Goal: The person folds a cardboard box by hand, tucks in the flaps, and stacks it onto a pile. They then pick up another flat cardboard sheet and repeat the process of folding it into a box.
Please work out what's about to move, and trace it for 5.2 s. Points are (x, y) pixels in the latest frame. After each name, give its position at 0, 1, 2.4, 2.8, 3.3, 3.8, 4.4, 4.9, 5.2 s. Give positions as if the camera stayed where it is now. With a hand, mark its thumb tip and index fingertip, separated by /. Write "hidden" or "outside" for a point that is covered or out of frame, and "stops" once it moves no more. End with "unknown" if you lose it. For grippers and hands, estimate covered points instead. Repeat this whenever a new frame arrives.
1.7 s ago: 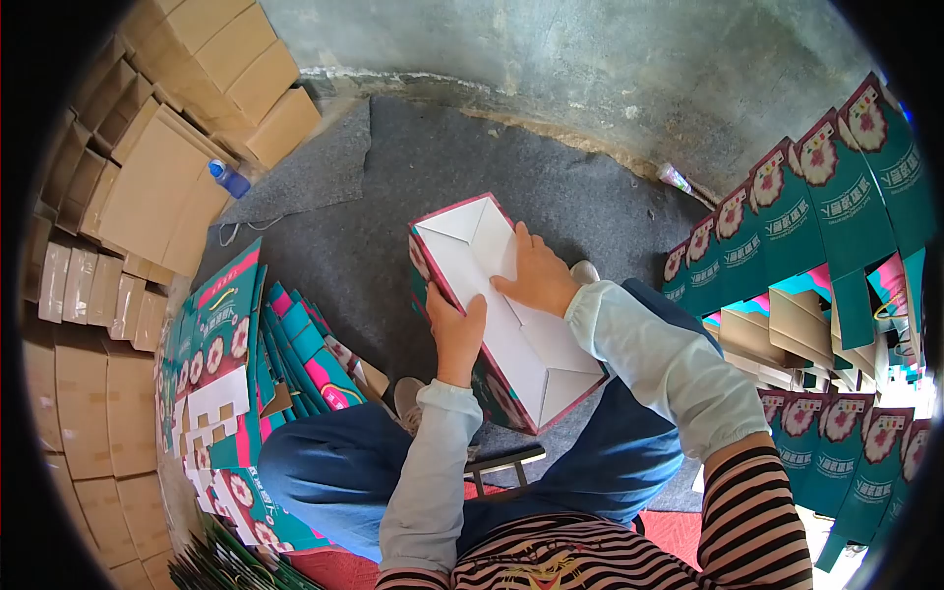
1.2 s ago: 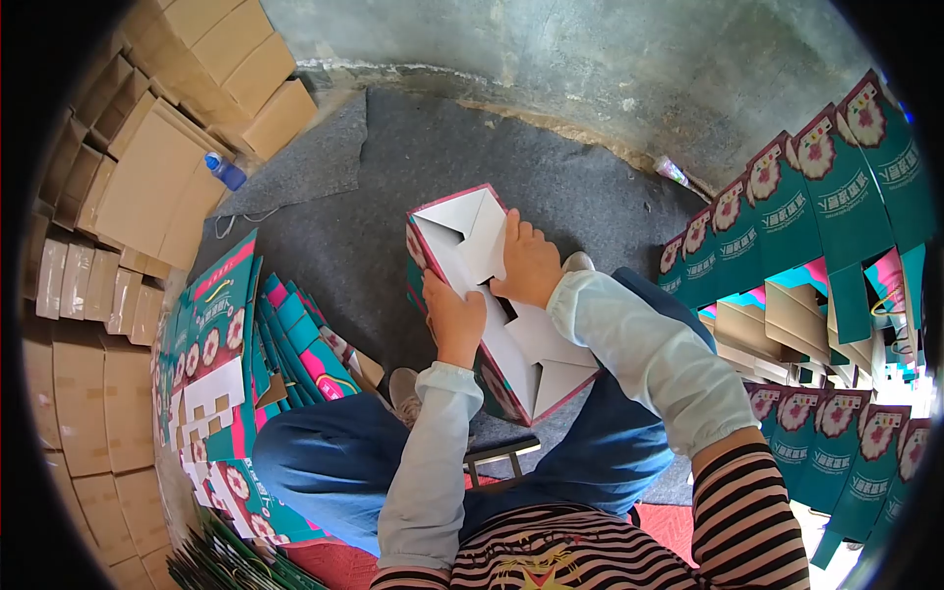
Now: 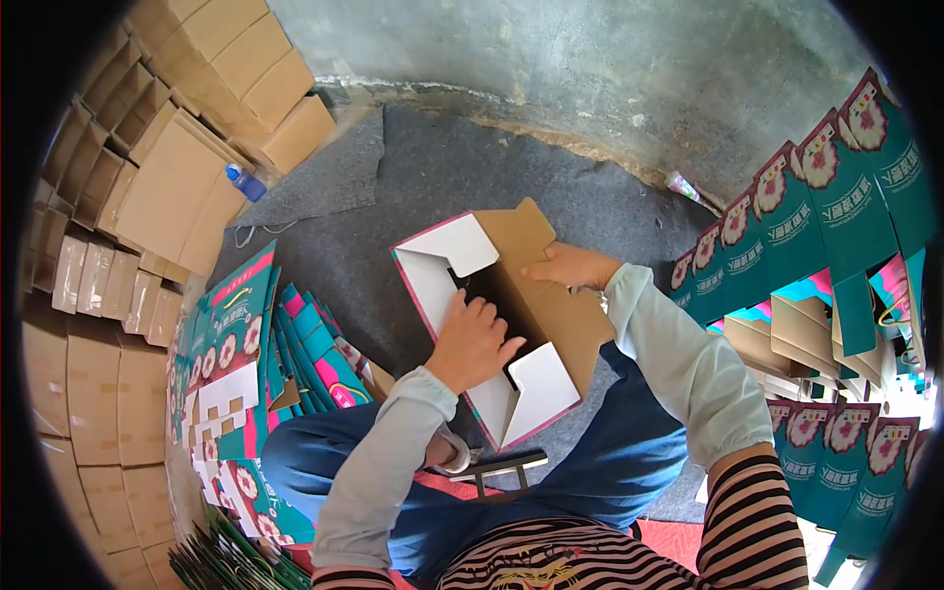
teal printed cardboard gift box: (499, 324) (476, 314) (477, 224) (423, 208) (374, 184) (344, 173) stops
left hand: (513, 339)/(496, 325) (470, 254)/(448, 258) (378, 243)/(387, 244) (346, 235)/(351, 234) (358, 252)/(351, 234) (381, 302)/(375, 288) (369, 305)/(360, 288) (269, 406)/(255, 398) (251, 400)/(230, 394)
right hand: (524, 273)/(523, 272) (512, 296)/(512, 323) (611, 211)/(601, 206) (532, 201)/(529, 200) (403, 191)/(405, 190) (362, 176)/(362, 179) (403, 274)/(402, 280) (330, 232)/(325, 231) (227, 187)/(220, 98)

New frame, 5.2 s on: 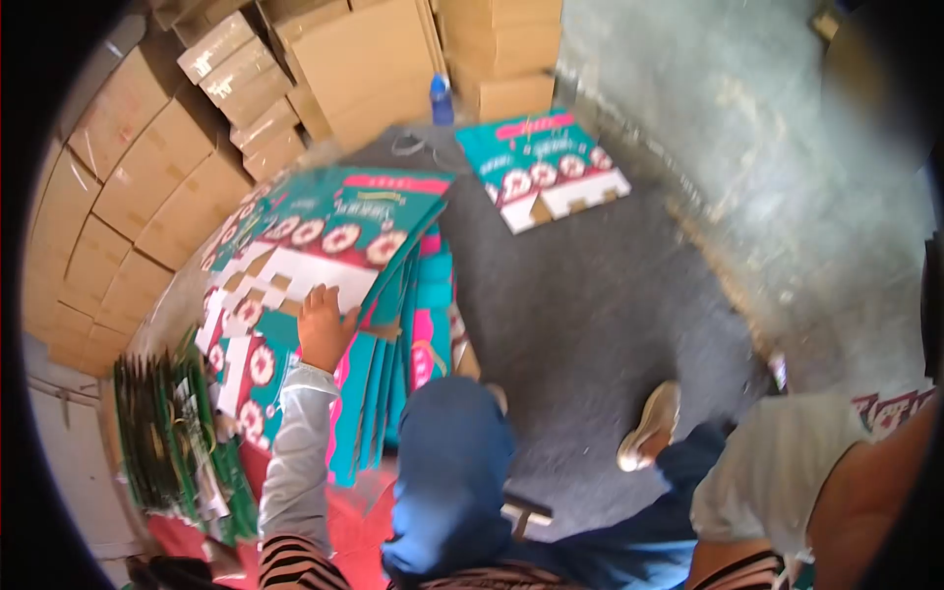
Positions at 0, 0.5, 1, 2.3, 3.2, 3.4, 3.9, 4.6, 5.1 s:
teal printed cardboard gift box: (327, 239) (330, 229) (396, 254) (554, 364) (630, 358) (619, 374) (608, 421) (631, 330) (619, 350)
left hand: (354, 310)/(334, 287) (358, 283)/(355, 284) (524, 324)/(529, 305) (563, 406)/(557, 362) (578, 414)/(576, 401) (573, 397)/(573, 383) (604, 385)/(607, 368) (603, 348)/(556, 301) (597, 360)/(610, 298)
right hand: (887, 365)/(904, 317) (872, 368)/(920, 325) (535, 348)/(538, 284) (714, 496)/(704, 471) (731, 378)/(758, 363) (735, 379)/(789, 356) (683, 408)/(683, 384) (689, 390)/(681, 396) (689, 398)/(688, 400)

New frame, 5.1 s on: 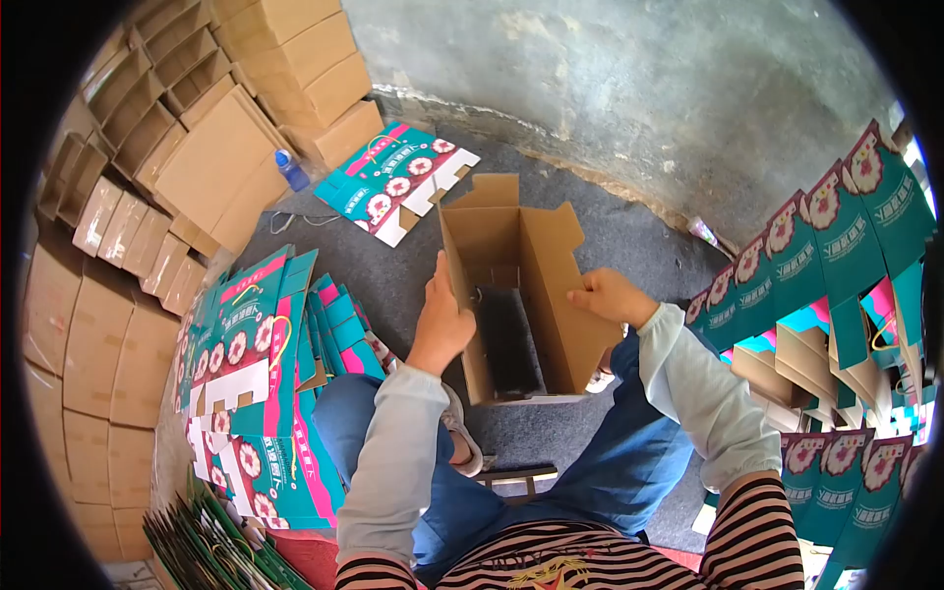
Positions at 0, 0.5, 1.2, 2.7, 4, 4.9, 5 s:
teal printed cardboard gift box: (519, 295) (532, 308) (543, 323) (539, 316) (514, 291) (519, 301) (516, 298)
left hand: (459, 308)/(441, 255) (504, 340)/(497, 284) (522, 344)/(513, 286) (578, 404)/(571, 387) (510, 348)/(492, 317) (405, 311)/(430, 322) (412, 309)/(444, 318)
right hand: (569, 297)/(577, 299) (572, 300)/(589, 298) (587, 448)/(575, 430) (553, 259)/(564, 222) (573, 295)/(566, 248) (601, 218)/(592, 240) (598, 219)/(581, 247)

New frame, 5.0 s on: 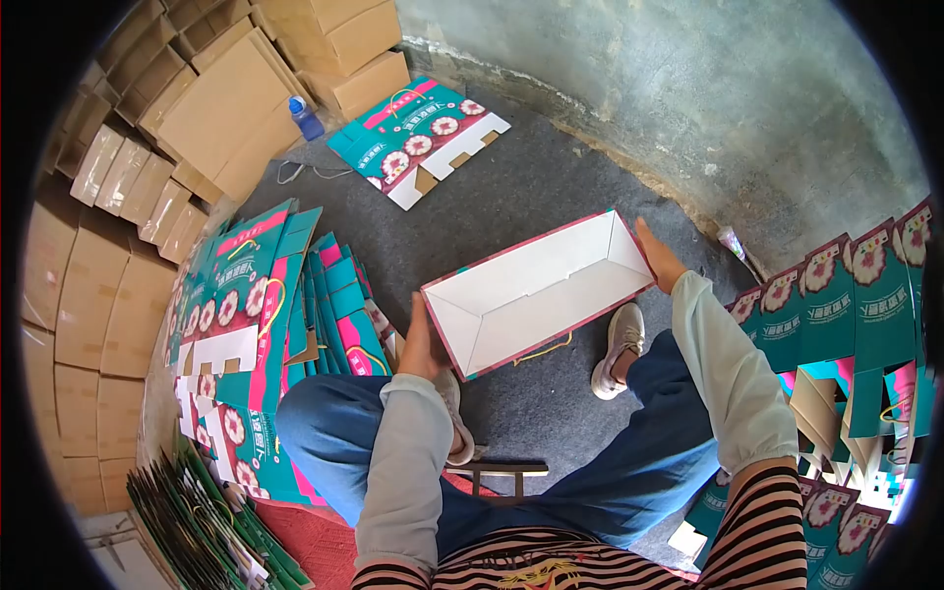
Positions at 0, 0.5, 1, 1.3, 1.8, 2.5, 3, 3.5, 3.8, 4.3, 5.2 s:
teal printed cardboard gift box: (537, 294) (530, 243) (542, 313) (536, 321) (539, 319) (544, 323) (540, 326) (533, 323) (529, 323) (537, 325) (543, 328)
left hand: (419, 293)/(453, 304) (419, 315)/(421, 287) (411, 326)/(448, 314) (446, 323)/(449, 325) (461, 317)/(441, 321) (477, 339)/(457, 327) (442, 338)/(437, 337) (460, 335)/(449, 325) (459, 327)/(460, 325) stops
right hand: (639, 219)/(614, 244) (679, 222)/(640, 241) (641, 250)/(611, 263) (610, 280)/(607, 299) (610, 290)/(621, 291) (622, 282)/(627, 273) (611, 310)/(612, 287) (607, 314)/(591, 274) (600, 318)/(585, 276) (600, 293)/(596, 271) (620, 306)/(601, 287)

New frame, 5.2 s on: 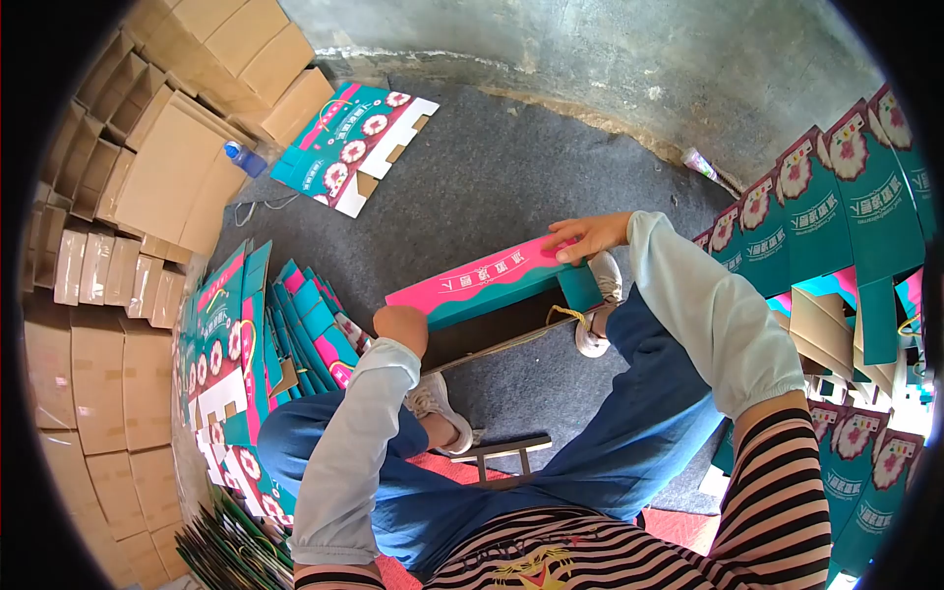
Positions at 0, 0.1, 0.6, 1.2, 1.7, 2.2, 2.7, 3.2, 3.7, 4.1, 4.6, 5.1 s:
teal printed cardboard gift box: (491, 304) (490, 303) (492, 305) (492, 302) (493, 302) (563, 217) (605, 247) (610, 249) (597, 225) stops
left hand: (411, 325)/(410, 325) (413, 327)/(413, 326) (436, 335)/(410, 322) (426, 335)/(393, 322) (421, 327)/(409, 328) (490, 231)/(471, 205) (548, 247)/(540, 221) (552, 256)/(548, 238) (540, 239)/(530, 227) (550, 217)/(534, 193) (643, 278)/(650, 253) (645, 292)/(645, 272)
right hand: (560, 263)/(544, 246) (569, 274)/(546, 247) (575, 292)/(530, 240) (573, 291)/(529, 235) (564, 282)/(561, 254) (634, 249)/(659, 227) (664, 281)/(686, 269) (653, 289)/(678, 283) (656, 292)/(663, 278) (678, 364)/(679, 358) (729, 444)/(726, 440) (728, 378)/(722, 373)

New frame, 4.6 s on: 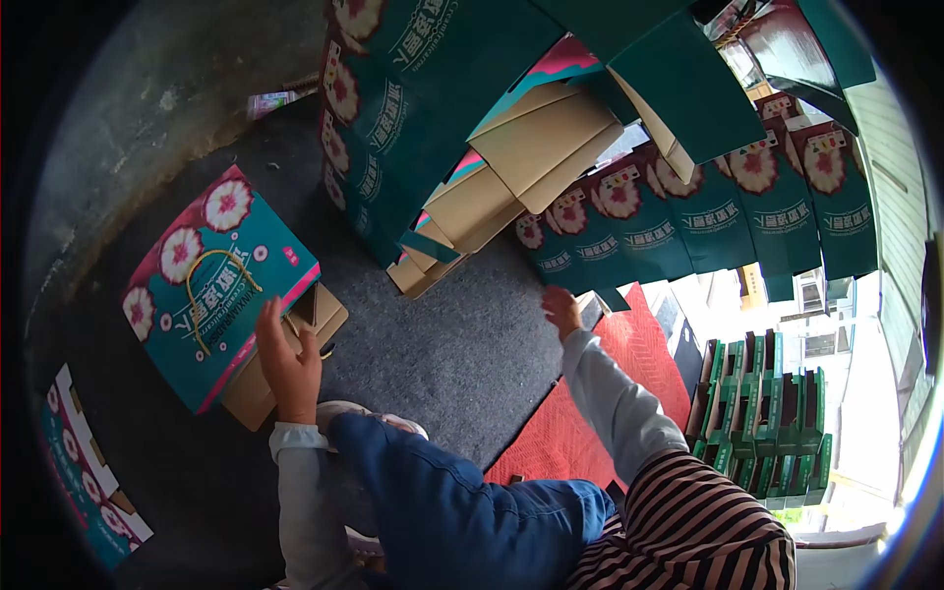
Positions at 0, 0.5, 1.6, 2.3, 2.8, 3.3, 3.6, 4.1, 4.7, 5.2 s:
teal printed cardboard gift box: (226, 295) (226, 295) (226, 295) (226, 295) (226, 295) (222, 291) (247, 286) (359, 309) (466, 363) (496, 315)
stack of folded teal gift boxes: (472, 103) (483, 87) (468, 103) (475, 92) (493, 73) (477, 86) stops
left hand: (300, 327)/(275, 298) (318, 334)/(297, 312) (296, 337)/(281, 314) (316, 365)/(298, 347) (301, 356)/(285, 336) (164, 362)/(162, 372) (197, 340)/(190, 349) (339, 388)/(341, 400) (443, 468)/(425, 451) (391, 446)/(382, 429)
right hand: (553, 289)/(545, 286) (486, 251)/(476, 252) (331, 202)/(332, 209) (352, 180)/(348, 201) (378, 159)/(367, 193) (312, 197)/(311, 206) (296, 232)/(313, 221) (386, 231)/(408, 219) (510, 315)/(522, 293) (465, 380)/(450, 335)

